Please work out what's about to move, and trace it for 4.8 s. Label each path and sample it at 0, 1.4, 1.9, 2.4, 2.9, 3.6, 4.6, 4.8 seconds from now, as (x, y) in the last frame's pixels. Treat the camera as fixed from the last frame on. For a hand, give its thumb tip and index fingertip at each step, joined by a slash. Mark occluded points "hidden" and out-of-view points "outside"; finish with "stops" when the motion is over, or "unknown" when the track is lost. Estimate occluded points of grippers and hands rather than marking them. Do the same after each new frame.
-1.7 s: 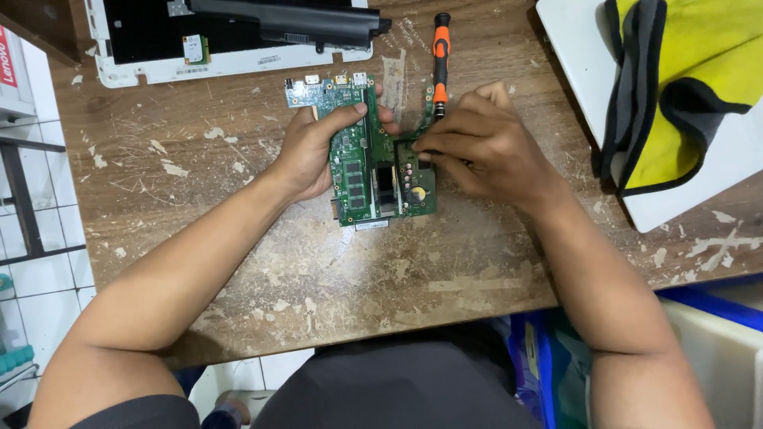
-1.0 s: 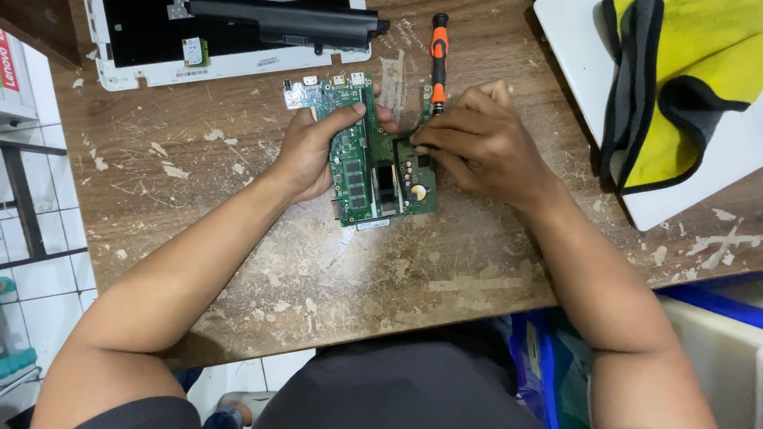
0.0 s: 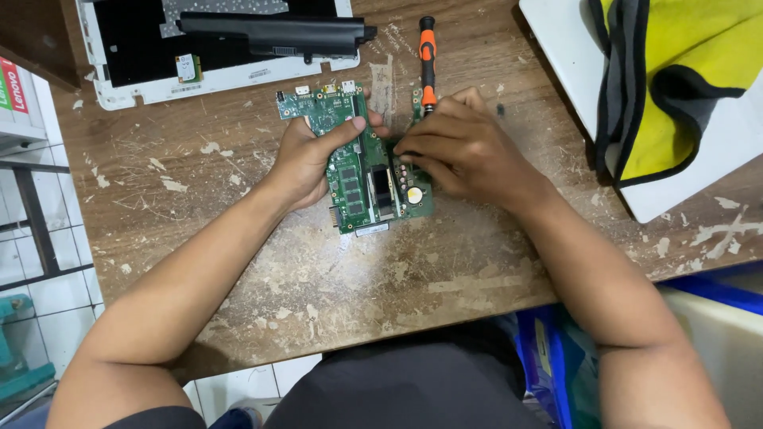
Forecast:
left hand: (362, 125)/(366, 102) (368, 124)/(379, 119) (367, 120)/(377, 117) (366, 122)/(374, 126) (363, 127)/(361, 107) (367, 145)/(363, 115) (376, 154)/(373, 116) (374, 155)/(374, 120)
right hand: (400, 155)/(399, 152) (427, 158)/(421, 145) (429, 156)/(423, 139) (423, 159)/(418, 147) (427, 135)/(426, 128) (423, 141)/(422, 135) (428, 130)/(432, 127) (433, 123)/(436, 119)

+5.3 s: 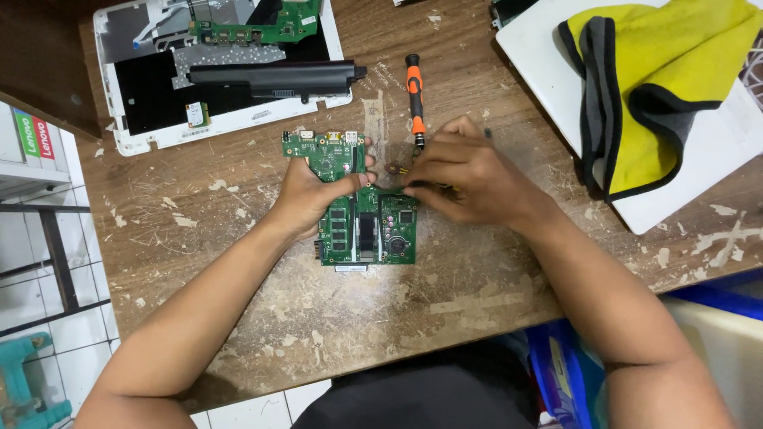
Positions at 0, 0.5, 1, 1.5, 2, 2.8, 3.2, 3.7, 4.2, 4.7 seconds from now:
small black strip: (429, 186) (420, 192) (414, 187) (398, 193) hidden hidden hidden hidden hidden hidden
left hand: (367, 185)/(363, 153) (358, 175)/(350, 152) (346, 168)/(331, 157) (338, 177)/(331, 161) (344, 181)/(336, 168) (347, 176)/(337, 167) (350, 177)/(340, 168) (351, 177)/(340, 169) stops
right hand: (408, 189)/(408, 187) (401, 200)/(402, 197) (396, 198)/(394, 190) (387, 195)/(381, 190) (385, 193)/(378, 195) (378, 192)/(374, 193) (381, 187)/(378, 184) (384, 181)/(381, 173) (386, 187)/(385, 184) (385, 188)/(386, 186)

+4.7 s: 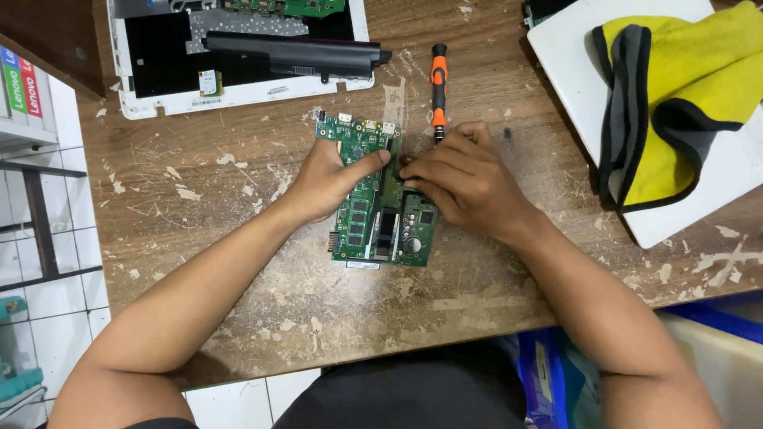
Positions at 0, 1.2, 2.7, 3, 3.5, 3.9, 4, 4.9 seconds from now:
green laptop motherboard: (380, 195) (380, 195) (380, 195) (381, 194) (379, 198) (375, 208) stops
small black strip: hidden hidden hidden hidden (422, 142) (427, 157) (423, 159) (424, 152)
left hand: (370, 162)/(354, 156) (377, 162)/(357, 159) (385, 164)/(359, 166) (387, 163)/(359, 167) (387, 164)/(357, 168) (383, 162)/(352, 168) (389, 163)/(349, 168) (395, 175)/(356, 180)
right hand: (405, 177)/(406, 175) (401, 177)/(396, 179) (402, 178)/(399, 178) (403, 174)/(398, 173) (427, 144)/(424, 137) (421, 157)/(419, 149) (421, 160)/(416, 150) (421, 152)/(417, 148)

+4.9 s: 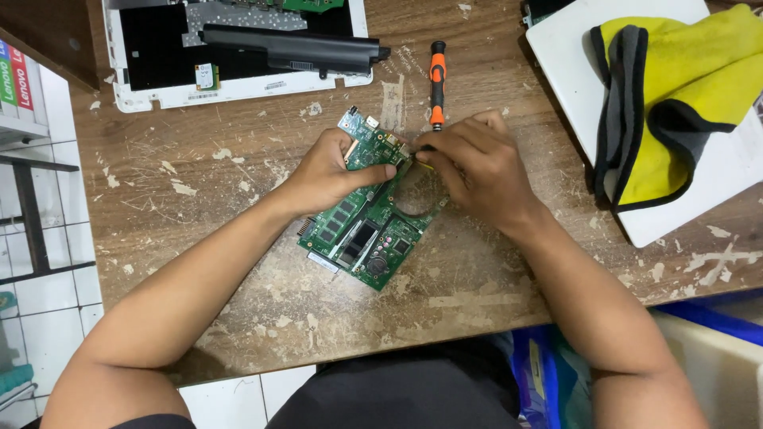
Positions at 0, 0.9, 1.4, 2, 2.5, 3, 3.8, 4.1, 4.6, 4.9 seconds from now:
green laptop motherboard: (374, 207) (368, 222) (365, 223) (366, 224) (356, 235) (352, 238) (356, 231) (359, 228) (369, 217) (372, 213)
left hand: (395, 171)/(356, 176) (409, 191)/(365, 188) (394, 187)/(399, 190) (393, 193)/(398, 193) (391, 203)/(398, 202) (392, 213)/(403, 208) (388, 204)/(384, 210) (392, 201)/(377, 207) (403, 175)/(374, 180) (391, 170)/(360, 177)
right hand: (422, 148)/(418, 144) (420, 141)/(423, 135) (400, 156)/(399, 156) (397, 127)/(394, 127) (403, 138)/(402, 137) (394, 160)/(390, 167) (397, 175)/(396, 182) (401, 182)/(399, 182) (416, 151)/(417, 156) (419, 157)/(418, 155)

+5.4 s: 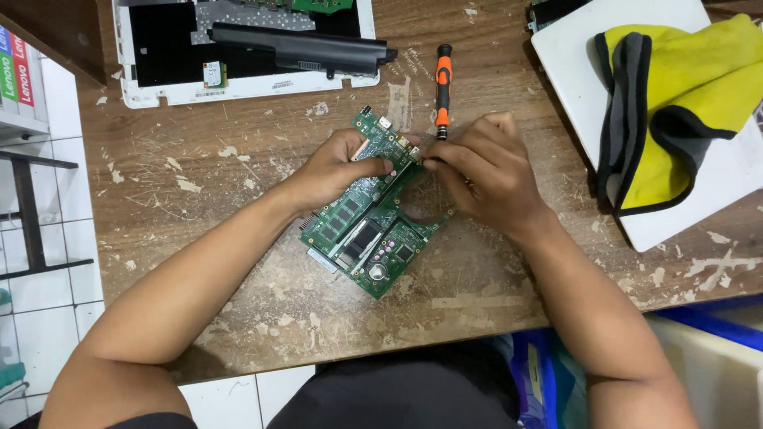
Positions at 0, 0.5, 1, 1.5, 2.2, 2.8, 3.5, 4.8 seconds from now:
green laptop motherboard: (376, 207) (376, 208) (376, 208) (377, 206) (376, 204) (377, 203) (379, 200) (374, 183)
small black strip: (432, 158) hidden hidden hidden hidden hidden hidden (463, 137)
left hand: (382, 162)/(381, 164) (396, 164)/(399, 166) (399, 158)/(391, 168) (398, 160)/(396, 164) (394, 159)/(395, 162) (399, 156)/(406, 153) (387, 157)/(392, 153) (355, 133)/(355, 134)
right hand: (427, 155)/(425, 153) (426, 150)/(424, 148) (421, 155)/(419, 154) (422, 148)/(420, 147) (422, 154)/(419, 154) (424, 151)/(423, 148) (430, 142)/(430, 139) (445, 136)/(442, 132)

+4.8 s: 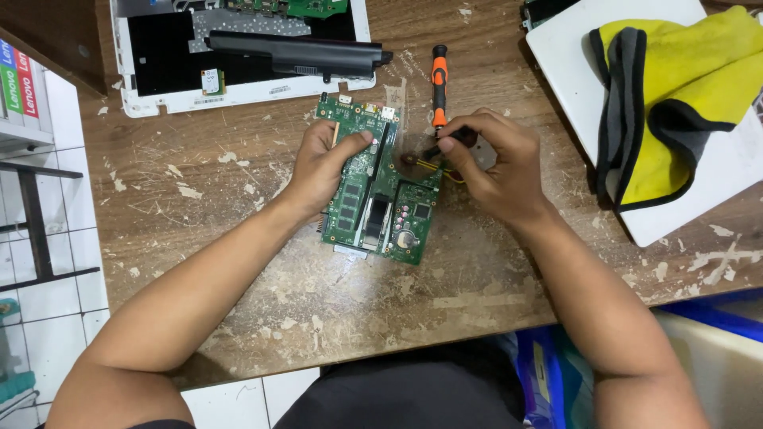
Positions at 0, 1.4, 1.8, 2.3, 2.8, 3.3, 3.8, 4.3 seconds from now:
green laptop motherboard: (373, 185) (374, 180) (372, 179) (372, 179) (373, 179) (368, 177) (368, 188) (371, 210)
small black strip: (459, 137) hidden hidden hidden hidden (455, 161) (454, 175) hidden
left hand: (352, 136)/(352, 137) (358, 131)/(343, 140) (355, 129)/(340, 137) (350, 130)/(335, 137) (362, 144)/(347, 140) (366, 149)/(345, 131) (365, 147)/(353, 146) (394, 156)/(367, 144)
right hand: (441, 136)/(438, 132) (450, 148)/(446, 141) (443, 169)/(441, 170) (436, 173)/(434, 171) (433, 175)/(436, 170) (443, 169)/(427, 136) (432, 174)/(416, 138) (422, 202)/(403, 185)

